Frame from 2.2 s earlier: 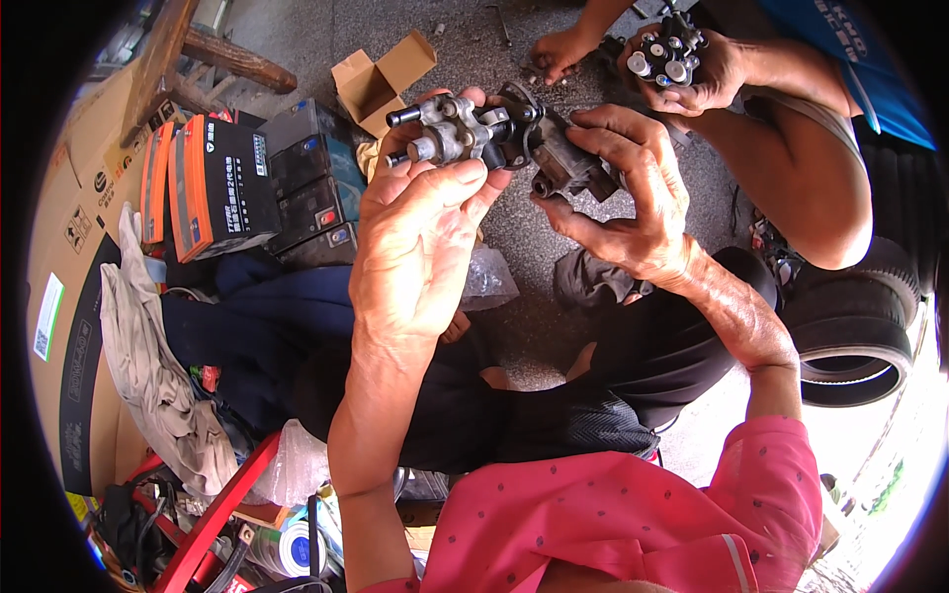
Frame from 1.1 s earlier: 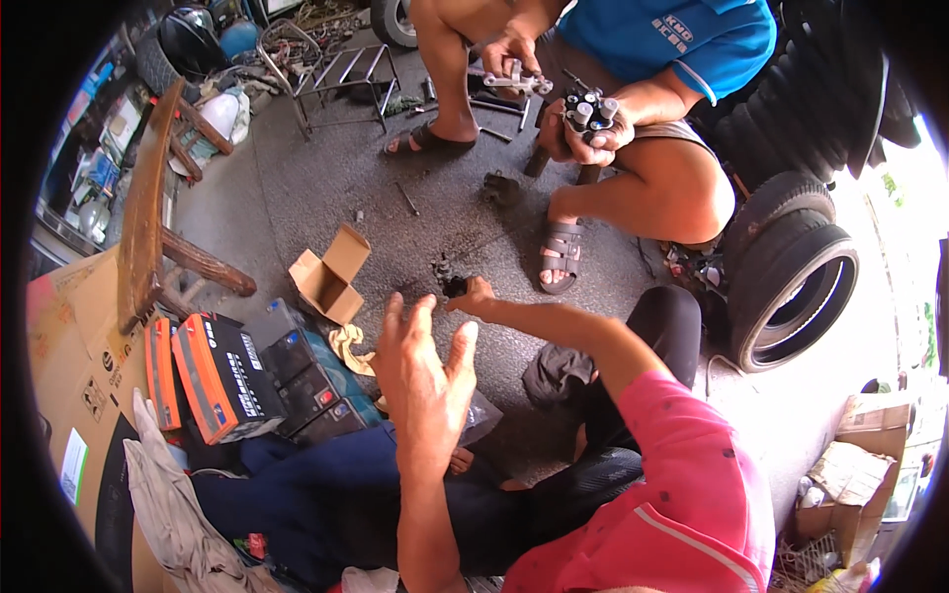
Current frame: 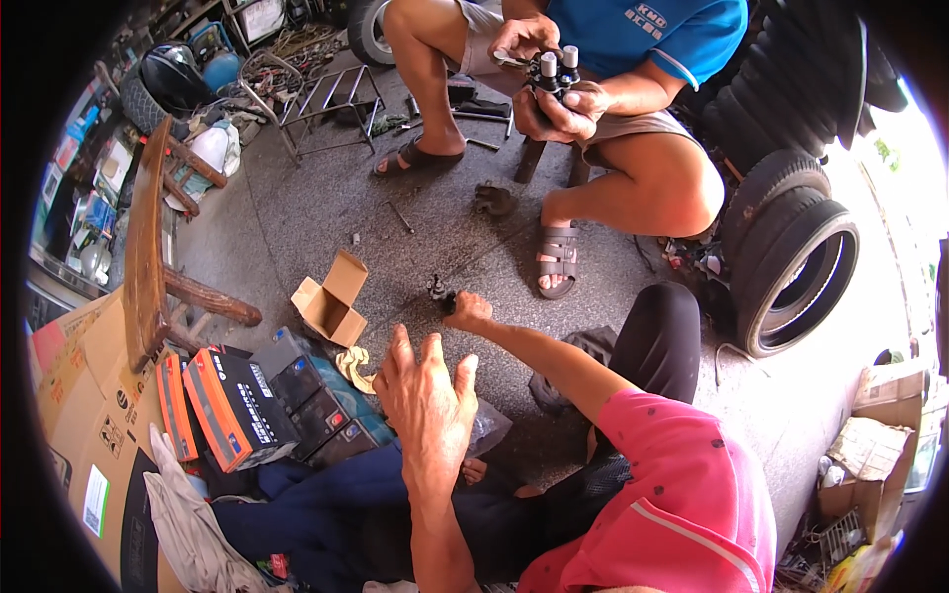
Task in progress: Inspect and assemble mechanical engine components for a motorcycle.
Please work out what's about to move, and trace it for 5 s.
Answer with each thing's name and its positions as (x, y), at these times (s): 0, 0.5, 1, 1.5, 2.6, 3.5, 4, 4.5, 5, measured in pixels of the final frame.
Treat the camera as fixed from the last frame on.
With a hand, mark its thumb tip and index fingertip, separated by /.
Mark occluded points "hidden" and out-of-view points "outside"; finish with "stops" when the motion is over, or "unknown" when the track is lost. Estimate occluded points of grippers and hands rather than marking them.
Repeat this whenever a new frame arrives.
silver and black metal pump assembly: (443, 296) (448, 291) (464, 283) stops
left hand: (469, 361)/(430, 338) (469, 367)/(434, 343) (477, 368)/(444, 343) (470, 382)/(440, 357) (470, 394)/(451, 376) (474, 398)/(452, 370) stops
right hand: (445, 323)/(459, 305) (451, 319)/(463, 303) (466, 311)/(471, 301) (514, 335)/(512, 321) (525, 331)/(524, 322) (525, 333)/(525, 320) (525, 335)/(525, 325) (525, 335)/(525, 329) (528, 338)/(530, 332)

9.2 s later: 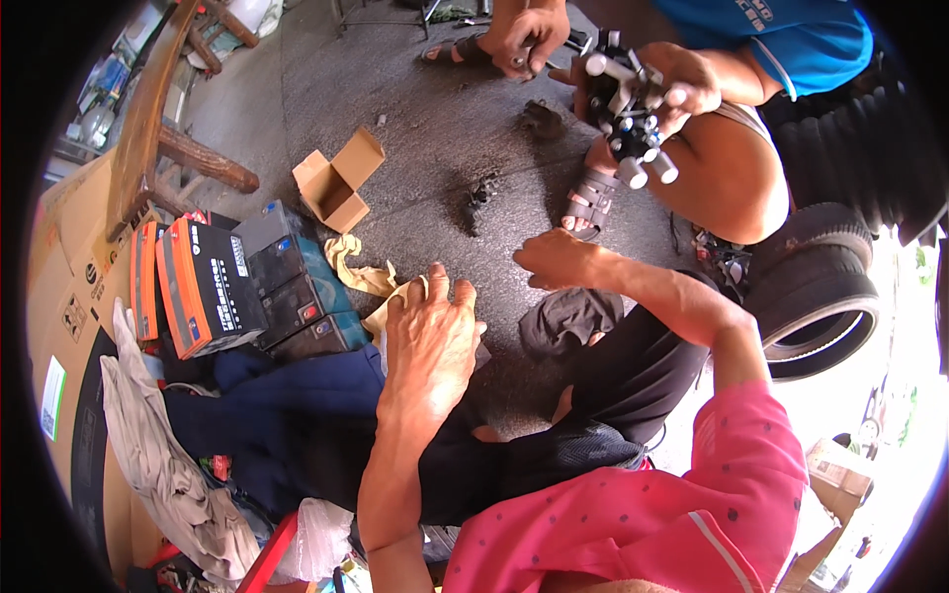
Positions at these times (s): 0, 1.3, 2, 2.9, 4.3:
silver and black metal pump assembly: (480, 202) (460, 168) (479, 202) (427, 207) (489, 201)
left hand: (475, 325)/(462, 285) (429, 236)/(386, 209) (462, 221)/(470, 202) (406, 221)/(437, 199) (482, 252)/(453, 193)
right hand: (537, 280)/(534, 264) (474, 206)/(477, 197) (499, 258)/(511, 200) (496, 284)/(496, 210) (505, 285)/(512, 191)

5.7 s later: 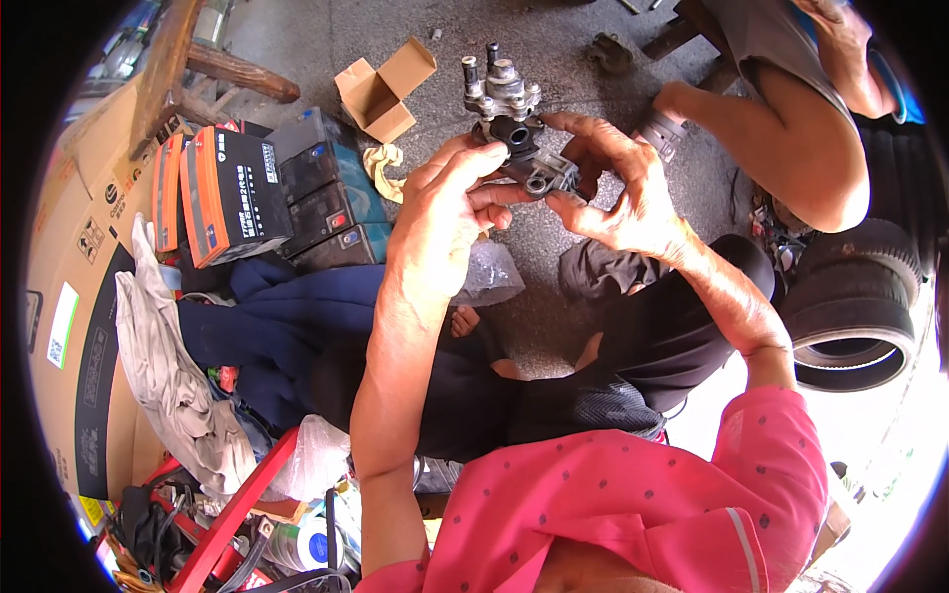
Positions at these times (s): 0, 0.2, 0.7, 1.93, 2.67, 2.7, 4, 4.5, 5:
silver and black metal pump assembly: (515, 127) (513, 128) (520, 136) (522, 137) (522, 141) (522, 141) (516, 143) (533, 159) (544, 160)
left hand: (488, 146)/(507, 147) (496, 150)/(509, 145) (502, 163)/(500, 114) (502, 163)/(497, 113) (505, 168)/(497, 122) (504, 167)/(497, 122) (498, 166)/(491, 122) (510, 181)/(519, 148) (513, 180)/(525, 159)
right hand: (560, 201)/(550, 120) (562, 201)/(547, 119) (558, 196)/(556, 126) (554, 195)/(552, 127) (544, 201)/(544, 137) (544, 201)/(545, 136) (543, 206)/(548, 139) (544, 206)/(555, 122) (545, 201)/(569, 132)

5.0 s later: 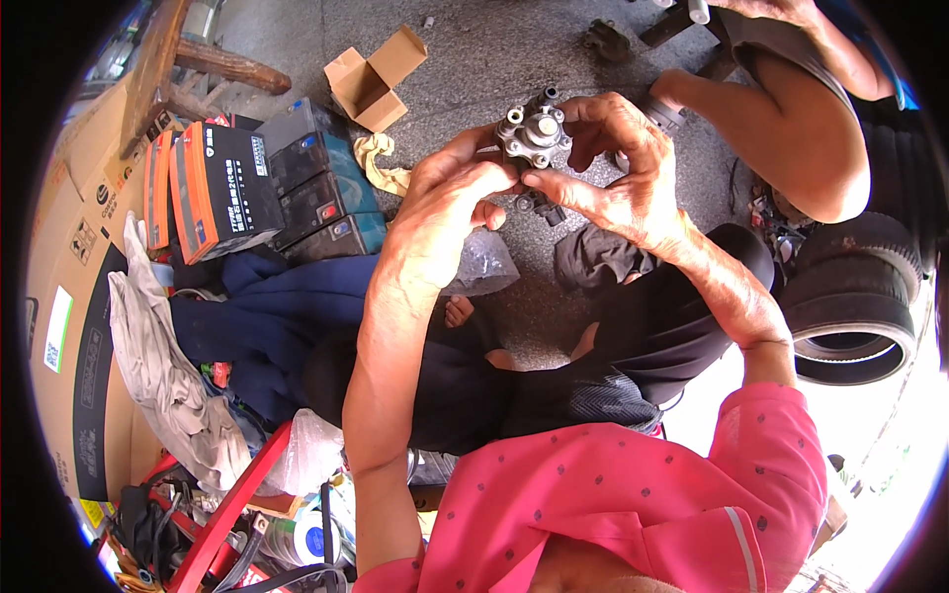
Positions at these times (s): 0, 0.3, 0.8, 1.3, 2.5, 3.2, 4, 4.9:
silver and black metal pump assembly: (535, 148) (539, 142) (534, 145) (526, 135) (511, 149) (481, 132) (478, 133) (466, 130)
left hand: (503, 169)/(516, 147) (506, 161)/(517, 143) (504, 165)/(513, 144) (493, 164)/(503, 145) (489, 183)/(492, 147) (460, 157)/(458, 139) (470, 161)/(462, 133) (456, 158)/(451, 144)
right hand: (536, 190)/(561, 119) (539, 182)/(567, 115) (538, 186)/(560, 118) (535, 186)/(554, 117) (524, 191)/(541, 119) (521, 197)/(529, 136) (521, 197)/(513, 131) (518, 194)/(519, 128)

